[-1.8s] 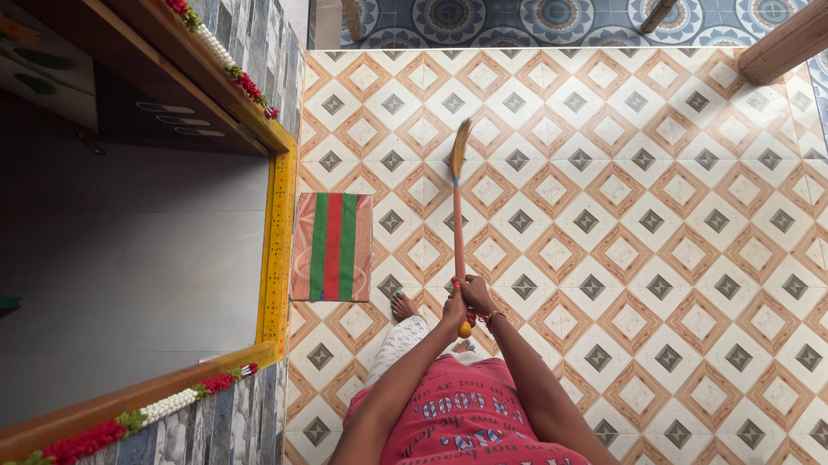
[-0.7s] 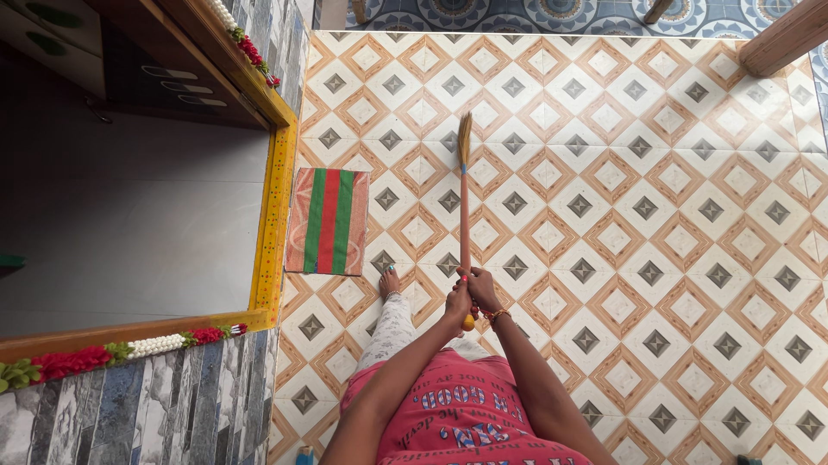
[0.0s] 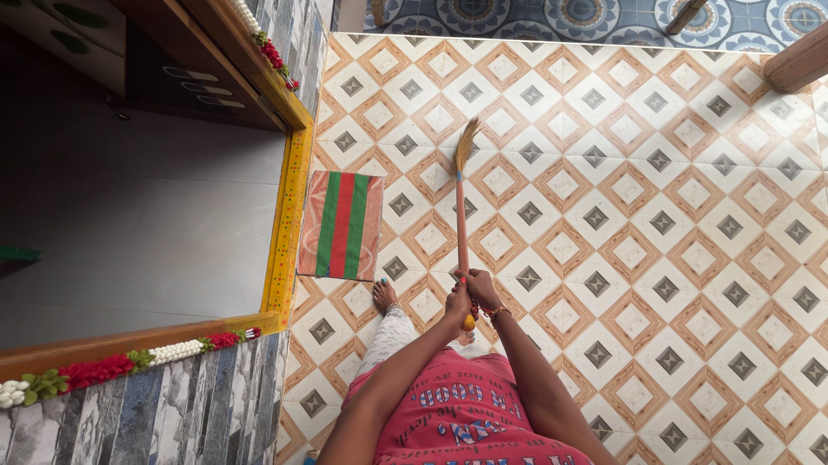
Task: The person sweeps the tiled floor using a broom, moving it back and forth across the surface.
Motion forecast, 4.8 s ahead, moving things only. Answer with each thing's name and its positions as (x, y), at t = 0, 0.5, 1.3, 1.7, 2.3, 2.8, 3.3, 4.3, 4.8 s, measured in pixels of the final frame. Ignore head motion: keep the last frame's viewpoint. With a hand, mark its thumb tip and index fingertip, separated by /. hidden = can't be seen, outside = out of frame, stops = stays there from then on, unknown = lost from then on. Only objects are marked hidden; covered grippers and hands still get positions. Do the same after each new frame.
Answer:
grass broom with pink handle: (462, 222) (444, 214) (402, 207) (417, 202) (421, 195) (416, 187) (397, 167) (407, 143) (375, 123)
left hand: (462, 273)/(471, 296) (447, 266)/(456, 287) (422, 258)/(437, 271) (430, 253)/(445, 275) (426, 244)/(439, 265) (413, 235)/(424, 259) (407, 223)/(423, 245) (394, 186)/(402, 213) (385, 168)/(402, 187)
right hand: (453, 266)/(453, 275) (437, 259)/(439, 267) (413, 256)/(417, 261) (420, 253)/(425, 258) (416, 243)/(424, 249) (408, 233)/(413, 240) (398, 219)/(403, 224) (392, 183)/(401, 190) (378, 165)/(384, 172)

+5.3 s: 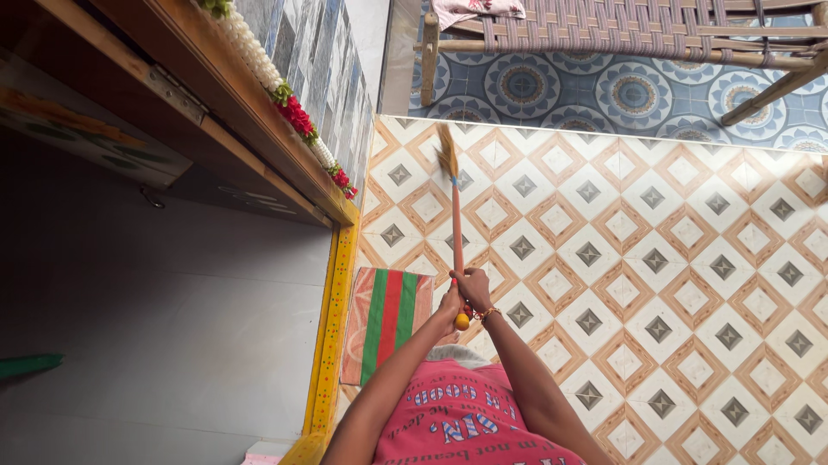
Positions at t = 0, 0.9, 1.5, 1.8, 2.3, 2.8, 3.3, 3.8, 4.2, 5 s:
grass broom with pink handle: (457, 226) (445, 207) (467, 206) (475, 216) (479, 243) (470, 270) (474, 307) (467, 328) (473, 345) (493, 375)
left hand: (454, 275)/(471, 291) (458, 253)/(471, 265) (468, 257)/(480, 271) (472, 264)/(483, 281) (471, 293)/(481, 312) (464, 329)/(473, 347) (467, 370)/(477, 387) (467, 395)/(478, 417) (470, 412)/(483, 433) (495, 451)/outside
right hand: (449, 267)/(458, 269) (452, 247)/(455, 252) (461, 250)/(469, 256) (465, 258)/(472, 267) (465, 286)/(472, 297) (459, 317)/(464, 323) (463, 361)/(467, 366) (462, 389)/(464, 388) (464, 407)/(473, 404) (490, 442)/(495, 436)

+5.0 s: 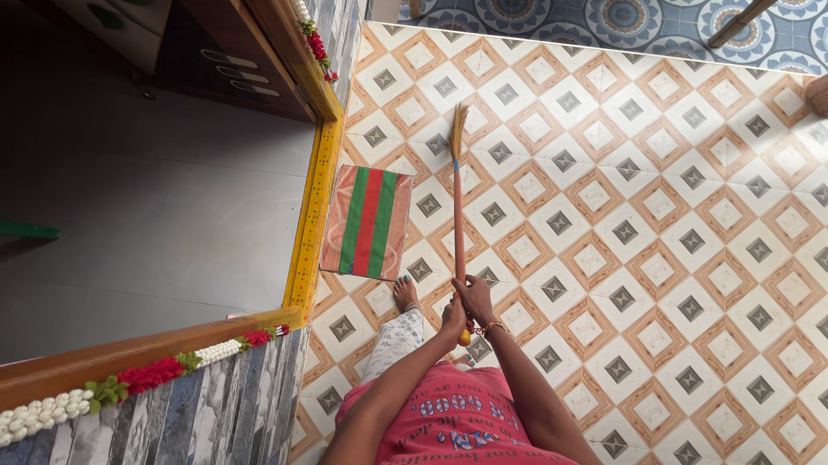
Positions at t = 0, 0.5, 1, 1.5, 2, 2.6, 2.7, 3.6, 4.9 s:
grass broom with pink handle: (459, 223) (457, 237) (468, 247) (478, 257) (490, 257) (486, 248) (485, 244) (483, 198) (474, 145)
left hand: (457, 288)/(468, 308) (459, 295)/(472, 315) (468, 304)/(482, 323) (477, 311)/(492, 329) (483, 313)/(495, 336) (477, 300)/(491, 327) (477, 297)/(490, 323) (473, 243)/(484, 271) (460, 188)/(472, 214)
right hand: (452, 278)/(459, 280) (452, 289)/(460, 289) (462, 297)/(469, 297) (473, 307)/(480, 306) (480, 308)/(485, 312) (475, 298)/(481, 299) (474, 295)/(481, 295) (470, 240)/(476, 247) (460, 187)/(466, 196)

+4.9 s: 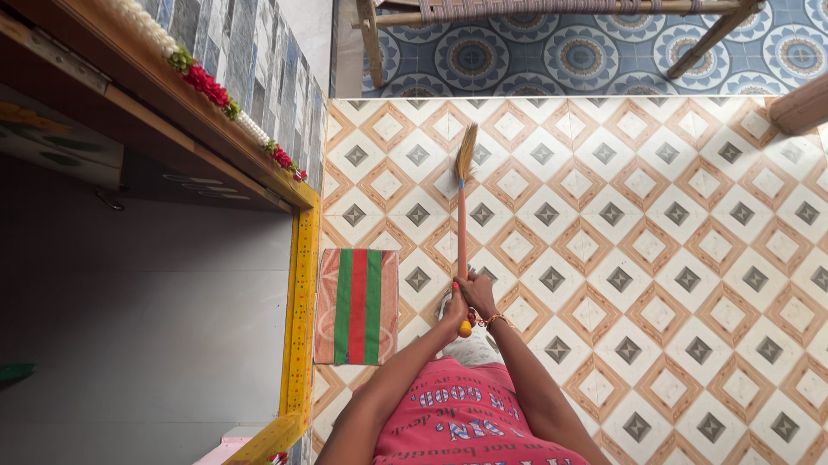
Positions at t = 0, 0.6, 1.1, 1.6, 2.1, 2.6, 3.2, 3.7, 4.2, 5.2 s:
grass broom with pink handle: (462, 230) (465, 200) (468, 182) (466, 182) (467, 186) (461, 211) (457, 245) (460, 263) (474, 263) (538, 260)
left hand: (454, 277)/(470, 302) (460, 246)/(475, 268) (464, 228)/(480, 249) (463, 229)/(479, 252) (463, 234)/(479, 255) (456, 257)/(472, 278) (456, 297)/(470, 323) (460, 319)/(473, 344) (479, 316)/(495, 337) (533, 312)/(548, 340)
right hand: (453, 277)/(461, 281) (458, 243)/(465, 250) (463, 226)/(470, 233) (462, 227)/(469, 233) (461, 231)/(468, 238) (453, 257)/(462, 262) (450, 296)/(459, 297) (450, 317)/(460, 314) (472, 319)/(482, 316) (530, 313)/(536, 313)

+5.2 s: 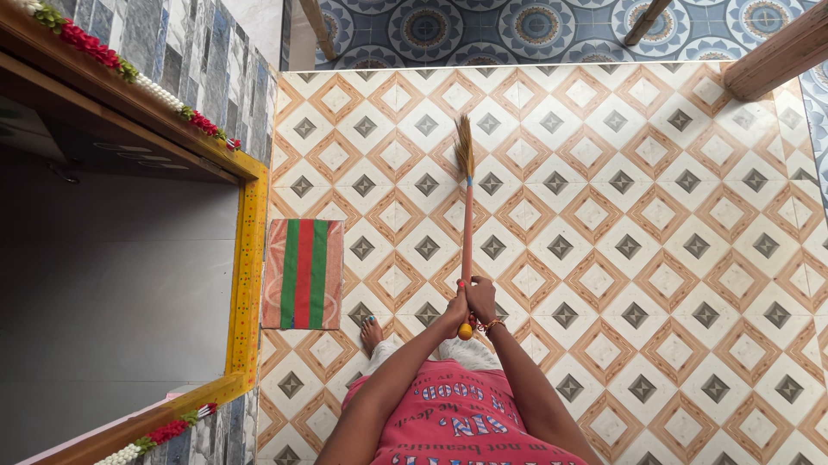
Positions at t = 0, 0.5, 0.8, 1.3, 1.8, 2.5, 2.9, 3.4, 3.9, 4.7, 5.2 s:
grass broom with pink handle: (468, 226) (498, 224) (501, 225) (492, 211) (453, 190) (482, 171) (491, 168) (463, 159) (478, 152) (520, 146) (537, 150)
left hand: (461, 277)/(476, 304) (489, 272)/(501, 302) (491, 273)/(503, 299) (490, 265)/(501, 292) (473, 238)/(486, 258) (480, 216)/(495, 244) (480, 211)/(490, 241) (472, 208)/(490, 230) (487, 198)/(503, 220) (523, 189)/(535, 216) (536, 193)/(548, 221)
right hand: (457, 278)/(467, 278) (486, 272)/(493, 276) (487, 272)/(494, 276) (486, 263)/(492, 261) (465, 239)/(467, 240) (476, 218)/(482, 221) (479, 212)/(484, 218) (467, 206)/(472, 211) (481, 198)/(488, 202) (517, 191)/(523, 196) (531, 196)/(536, 199)

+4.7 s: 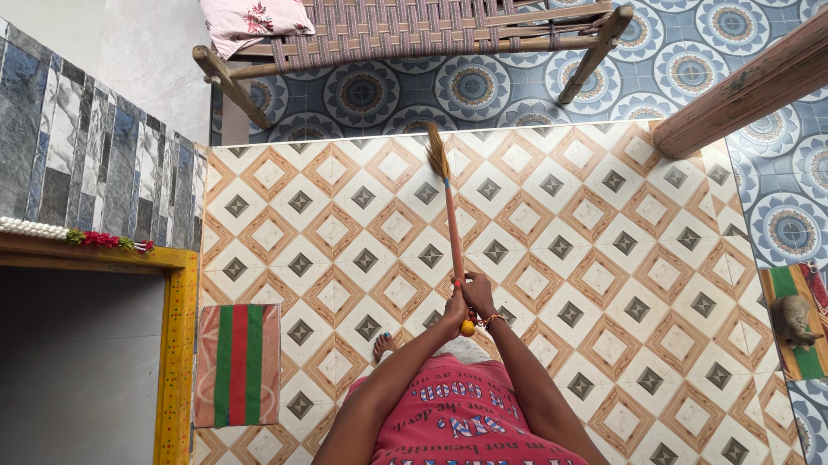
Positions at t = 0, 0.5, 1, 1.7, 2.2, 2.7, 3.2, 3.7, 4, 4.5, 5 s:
grass broom with pink handle: (453, 229) (470, 231) (472, 238) (452, 253) (477, 276) (489, 291) (468, 300) (482, 307) (495, 308) (508, 316) (482, 318)
left hand: (457, 274)/(471, 301) (471, 278)/(486, 306) (467, 294)/(483, 319) (457, 306)/(477, 328) (472, 327)/(487, 353) (481, 340)/(494, 372) (475, 352)/(495, 377) (485, 358)/(501, 382) (496, 360)/(511, 382) (504, 369)/(517, 389) (500, 376)/(515, 393)
right hand: (452, 277)/(460, 278) (466, 281)/(474, 280) (460, 294)/(474, 291) (453, 309)/(461, 302) (470, 328)/(479, 322) (479, 339)/(489, 334) (472, 353)/(474, 347) (479, 360)/(484, 357) (491, 360)/(499, 354) (503, 368)/(508, 365) (493, 376)/(494, 370)

